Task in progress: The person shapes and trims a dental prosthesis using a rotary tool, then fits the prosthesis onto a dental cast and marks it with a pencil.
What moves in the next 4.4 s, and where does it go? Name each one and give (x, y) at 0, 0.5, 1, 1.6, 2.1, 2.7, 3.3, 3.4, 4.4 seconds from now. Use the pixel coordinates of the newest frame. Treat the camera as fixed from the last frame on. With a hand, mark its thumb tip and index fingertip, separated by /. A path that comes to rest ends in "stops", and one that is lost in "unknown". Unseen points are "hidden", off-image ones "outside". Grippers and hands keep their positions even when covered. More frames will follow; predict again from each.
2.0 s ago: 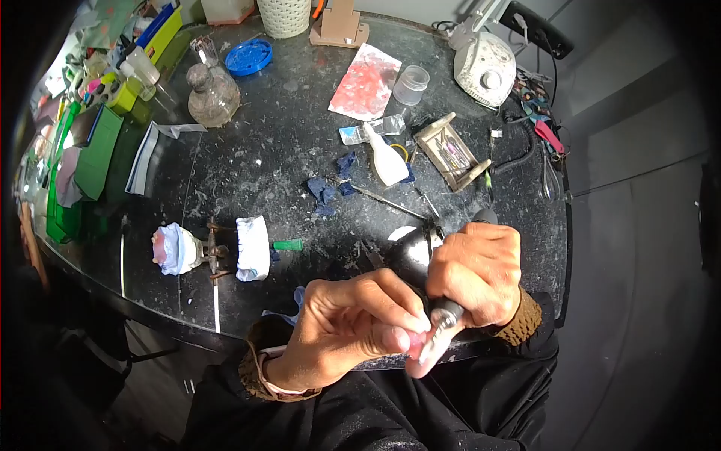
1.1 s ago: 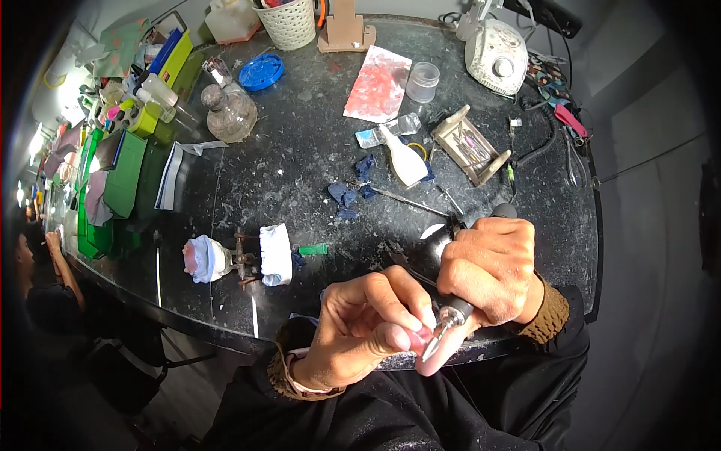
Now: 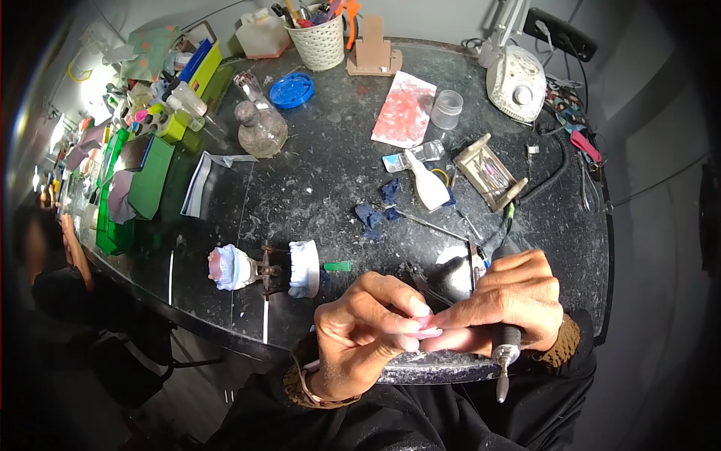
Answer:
pink dental prosthesis: (427, 326) (420, 353) (410, 351) (407, 342) (401, 344) (400, 344) (400, 350) (400, 349) (397, 356)
rotary tool handpiece: (507, 336) (490, 346) (461, 330) (451, 337) (449, 325) (446, 329) (444, 344) (443, 328) (443, 346)
left hand: (415, 350)/(405, 329) (420, 369)/(412, 346) (402, 366)/(402, 362) (402, 354)/(402, 356) (401, 348)/(398, 355) (399, 342)/(382, 357) (397, 344)/(380, 359) (402, 347)/(395, 358) (405, 339)/(392, 350)
right hand: (455, 354)/(442, 313) (455, 348)/(438, 339) (416, 360)/(480, 320) (410, 354)/(475, 322) (410, 349)/(466, 311) (409, 349)/(463, 311) (412, 355)/(456, 315) (409, 349)/(456, 310) (419, 347)/(461, 317)

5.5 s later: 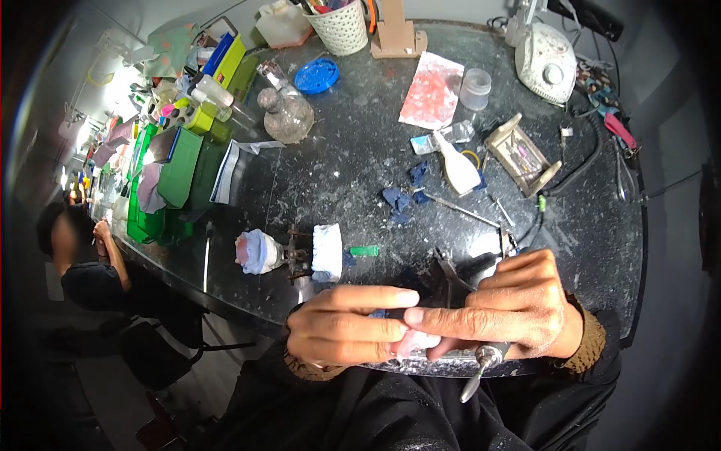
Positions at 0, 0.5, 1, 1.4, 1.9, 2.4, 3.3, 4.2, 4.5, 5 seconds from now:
pink dental prosthesis: (417, 341) (431, 323) (430, 315) (430, 344) (432, 342) (435, 346) (434, 334) (432, 326) (434, 331) (433, 307)
rotary tool handpiece: (492, 352) (514, 343) (526, 306) (478, 318) (476, 329) (477, 329) (479, 320) (484, 325) (486, 309) (514, 326)
left hand: (413, 344)/(399, 341) (421, 344)/(410, 320) (426, 341)/(408, 320) (424, 347)/(416, 332) (422, 344)/(418, 327) (430, 348)/(426, 332) (426, 324)/(425, 319) (425, 315)/(424, 310) (434, 323)/(426, 313) (422, 325)/(412, 309)
right hand: (455, 349)/(421, 316) (453, 346)/(439, 320) (459, 334)/(469, 300) (438, 366)/(476, 312) (436, 375)/(470, 321) (441, 374)/(475, 310) (439, 370)/(468, 308) (446, 348)/(482, 294) (442, 358)/(485, 289) (455, 339)/(447, 303)

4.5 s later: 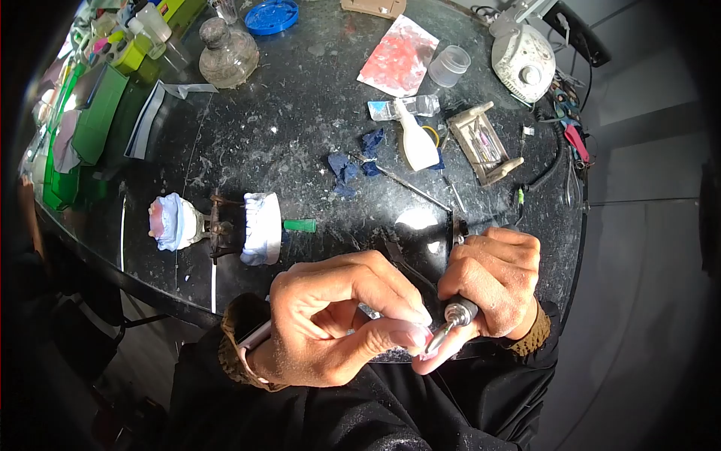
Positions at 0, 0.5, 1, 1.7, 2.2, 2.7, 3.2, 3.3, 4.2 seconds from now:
pink dental prosthesis: (425, 345) (422, 318) (418, 355) (411, 332) (404, 329) (401, 326) (402, 324) (403, 319) (401, 333)
rotary tool handpiece: (461, 310) (510, 337) (499, 340) (454, 318) (449, 329) (448, 326) (491, 317) (502, 331) (453, 306)
left hand: (424, 336)/(413, 324) (411, 340)/(401, 323) (410, 362)/(404, 337) (397, 353)/(410, 347) (388, 333)/(391, 342) (386, 338)/(388, 344) (399, 340)/(401, 339) (395, 343)/(399, 340) (411, 327)/(394, 307)
right hand: (412, 361)/(460, 288) (442, 349)/(438, 312) (443, 349)/(439, 328) (403, 344)/(471, 304) (403, 338)/(466, 303) (400, 347)/(459, 302) (419, 354)/(428, 288) (425, 338)/(420, 302) (405, 337)/(473, 286)

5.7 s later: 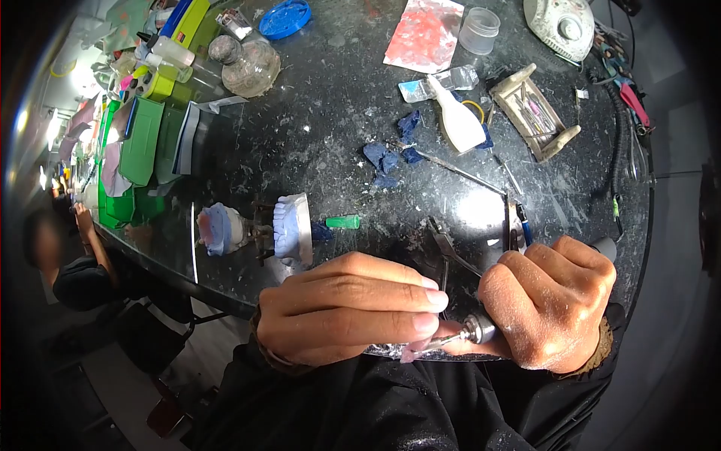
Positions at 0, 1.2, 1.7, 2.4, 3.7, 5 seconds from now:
pink dental prosthesis: (413, 351) (415, 351) (414, 356) (416, 355) (448, 303) (416, 297)
rotary tool handpiece: (481, 328) (479, 338) (482, 336) (485, 324) (548, 285) (486, 305)
left hand: (415, 334)/(429, 319) (428, 341)/(435, 321) (424, 342)/(430, 326) (432, 342)/(419, 325) (423, 323)/(428, 301) (412, 313)/(418, 257)
right hand: (435, 338)/(513, 300) (449, 321)/(509, 302) (432, 343)/(518, 305) (446, 329)/(519, 293) (458, 326)/(448, 290) (423, 331)/(485, 283)

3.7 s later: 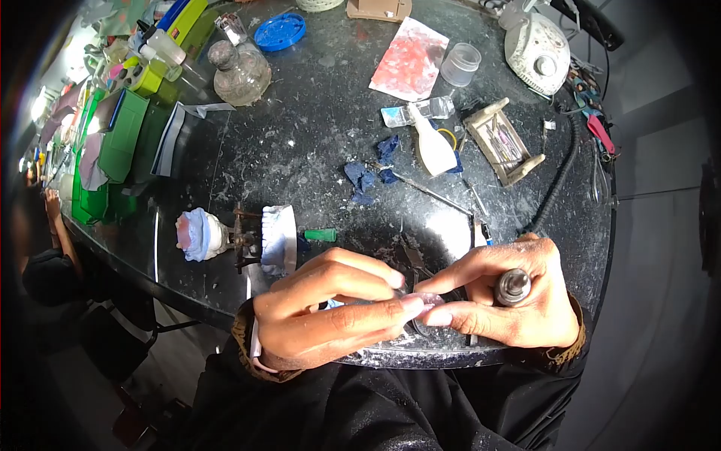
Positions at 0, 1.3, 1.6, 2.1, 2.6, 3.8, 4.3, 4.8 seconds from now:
pink dental prosthesis: (427, 303) (401, 297) (403, 298) (405, 308) (406, 311) (401, 303) (403, 304) (401, 298)
rotary tool handpiece: (514, 285) (459, 307) (456, 313) (455, 318) (457, 319) (461, 311) (459, 311) (457, 304)
left hand: (403, 324)/(412, 300) (396, 312)/(404, 262) (397, 313)/(404, 267) (399, 316)/(407, 273) (401, 317)/(407, 274) (401, 318)/(400, 275) (398, 313)/(396, 281) (398, 307)/(393, 277)
right hand: (437, 323)/(428, 291) (402, 333)/(457, 288) (402, 338)/(458, 290) (400, 339)/(459, 290) (396, 332)/(461, 289) (402, 320)/(467, 284) (427, 296)/(468, 275) (456, 284)/(479, 275)

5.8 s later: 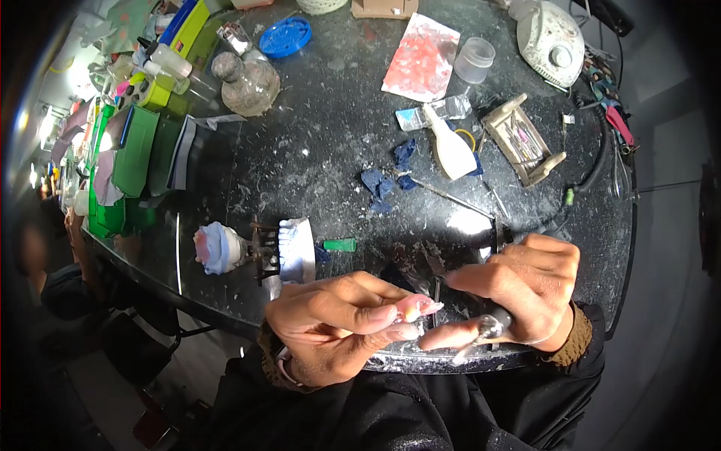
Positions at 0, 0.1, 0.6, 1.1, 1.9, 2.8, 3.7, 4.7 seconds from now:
pink dental prosthesis: (416, 308) (419, 308) (426, 305) (425, 302) (422, 295) (420, 295) (427, 295) (422, 308)
rotary tool handpiece: (493, 322) (509, 333) (542, 326) (531, 316) (475, 301) (474, 296) (519, 313) (517, 354)
left hand: (406, 324)/(387, 316) (405, 324)/(393, 320) (415, 326)/(398, 320) (408, 320)/(396, 316) (414, 297)/(419, 267) (406, 301)/(408, 272) (412, 307)/(412, 281) (408, 317)/(405, 310)
right hand: (431, 328)/(469, 286) (442, 332)/(442, 280) (456, 326)/(467, 308) (457, 310)/(463, 295) (427, 334)/(500, 291) (422, 322)/(504, 285) (471, 317)/(449, 295) (455, 330)/(441, 291)

